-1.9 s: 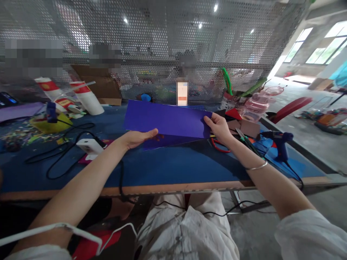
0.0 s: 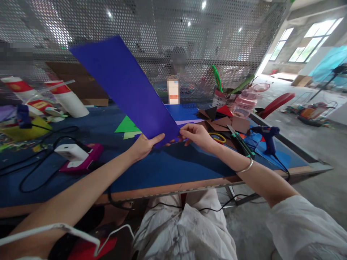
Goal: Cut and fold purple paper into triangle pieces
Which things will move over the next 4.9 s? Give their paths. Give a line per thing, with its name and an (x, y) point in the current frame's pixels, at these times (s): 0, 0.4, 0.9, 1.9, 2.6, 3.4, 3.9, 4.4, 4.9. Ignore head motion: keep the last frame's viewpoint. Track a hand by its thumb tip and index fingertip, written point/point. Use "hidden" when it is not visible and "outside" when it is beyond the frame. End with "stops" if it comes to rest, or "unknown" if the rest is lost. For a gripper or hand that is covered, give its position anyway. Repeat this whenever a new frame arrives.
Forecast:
purple paper strip: (133, 95) (125, 94) (116, 98) (107, 85) (107, 82) (107, 84) (108, 83) (109, 85) (132, 102)
red and yellow scissors: (216, 137) (209, 138) (202, 130) (186, 136) (186, 136) (186, 136) (186, 137) (186, 136) (209, 137)
left hand: (169, 136)/(169, 132) (166, 131)/(165, 126) (160, 127)/(160, 125) (162, 130)/(165, 125) (165, 130)/(164, 120) (165, 131)/(164, 121) (164, 130)/(164, 121) (165, 131)/(164, 119) (160, 129)/(163, 124)
right hand: (177, 132)/(180, 134) (211, 137)/(207, 136) (203, 129)/(198, 121) (178, 139)/(184, 132) (177, 140)/(184, 132) (180, 138)/(184, 132) (179, 138)/(183, 133) (178, 139)/(184, 133) (209, 133)/(208, 131)

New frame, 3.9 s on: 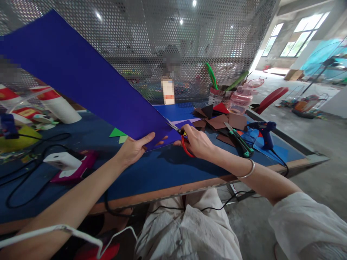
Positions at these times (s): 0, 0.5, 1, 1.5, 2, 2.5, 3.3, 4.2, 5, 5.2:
purple paper strip: (97, 87) (98, 88) (125, 105) (158, 135) (157, 151) (158, 146) (155, 145) (156, 145) (158, 141) (159, 140)
red and yellow scissors: (184, 137) (184, 137) (207, 136) stops
left hand: (160, 133)/(160, 122) (161, 133)/(159, 121) (156, 131)/(159, 126) (162, 131)/(178, 142) (173, 187)/(180, 163) (170, 168)/(179, 166) (165, 168)/(177, 160) (167, 176)/(183, 163) (170, 169)/(180, 149) (173, 163)/(179, 144)
right hand: (177, 139)/(181, 134) (176, 140)/(181, 134) (206, 132)/(206, 130) (178, 148)/(166, 143) (194, 159)/(182, 159) (194, 164)/(188, 164) (187, 156)/(186, 150) (189, 162)/(192, 145) (188, 169)/(183, 146) (188, 166)/(184, 146)

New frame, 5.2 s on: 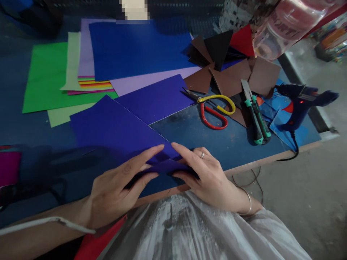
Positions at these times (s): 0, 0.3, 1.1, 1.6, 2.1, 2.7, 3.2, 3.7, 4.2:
purple paper strip: (119, 136) (120, 136) (119, 137) (121, 137) (121, 136) (120, 136) (119, 141) (116, 145) (117, 145)
left hand: (155, 169)/(162, 145) (155, 165)/(155, 143) (160, 183)/(173, 170) (167, 188)/(172, 168) (166, 186)/(171, 167) (166, 184)/(173, 166) (163, 183)/(170, 168) (161, 184)/(168, 171) (162, 184)/(168, 171)
right hand: (178, 171)/(171, 145) (178, 161)/(175, 141) (181, 154)/(169, 132) (182, 157)/(185, 136) (182, 158)/(187, 134) (184, 156)/(186, 133) (180, 159)/(184, 137) (177, 162)/(180, 155) (176, 162)/(180, 156)

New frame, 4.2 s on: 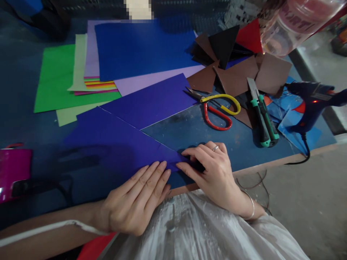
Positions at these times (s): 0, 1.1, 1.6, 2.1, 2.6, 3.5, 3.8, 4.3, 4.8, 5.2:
purple paper strip: (119, 144) (120, 144) (122, 142) (125, 140) (128, 141) (126, 139) stops
left hand: (163, 184)/(169, 172) (160, 185)/(169, 174) (155, 190)/(165, 178) (155, 190)/(164, 178) (161, 170)/(153, 150) (159, 160)/(150, 171) (159, 160)/(147, 174) (158, 155)/(145, 171) (157, 159)/(154, 162) (156, 177)/(177, 166)
right hand: (177, 163)/(182, 156) (178, 161)/(184, 147) (182, 161)/(187, 140) (187, 158)/(185, 139) (191, 164)/(181, 150) (185, 154)/(198, 160) (185, 152)/(198, 158) stops

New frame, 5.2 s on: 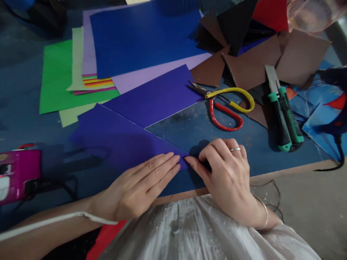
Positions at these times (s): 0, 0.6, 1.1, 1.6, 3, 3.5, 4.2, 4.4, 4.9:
purple paper strip: (125, 141) (127, 139) (133, 141) (134, 139) (129, 147) (127, 150) (126, 146) (118, 151) (86, 162)
left hand: (156, 181)/(179, 169) (155, 179)/(182, 167) (152, 180)/(178, 168) (147, 179)/(175, 171) (152, 191)/(171, 173) (118, 203)/(145, 186) (165, 160)/(166, 134) (163, 158)/(162, 139) (152, 148)/(147, 155)
right hand: (190, 154)/(202, 163) (185, 157)/(202, 163) (197, 153)/(201, 148) (210, 155)/(201, 144) (189, 180)/(181, 168) (190, 180)/(181, 169) (175, 171)/(188, 144) (174, 168)/(189, 146) (190, 158)/(197, 160)

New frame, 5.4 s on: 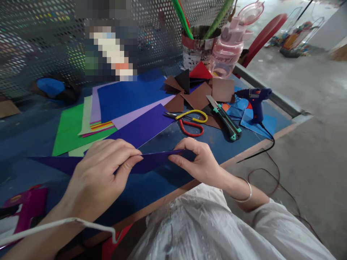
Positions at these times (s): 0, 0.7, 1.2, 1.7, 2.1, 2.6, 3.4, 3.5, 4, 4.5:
purple paper strip: (108, 162) (54, 98) (76, 127) (93, 138) (94, 128) (117, 126) (102, 134) (108, 138) (102, 131) (103, 132)
left hand: (137, 151)/(139, 160) (149, 171)/(144, 174) (137, 167)/(132, 185) (137, 177)/(126, 193) (112, 171)/(95, 192) (136, 170)/(132, 174) (128, 169)/(123, 193) (128, 166)/(123, 192) (130, 162)/(126, 186) (130, 164)/(128, 184)
right hand: (168, 156)/(174, 157) (165, 139)/(171, 144) (128, 184)/(143, 176) (143, 191)/(156, 184) (141, 177)/(159, 173) (142, 166)/(161, 167) (141, 176)/(163, 171) (139, 179)/(161, 170) (143, 174)/(161, 166) (143, 175)/(160, 166)

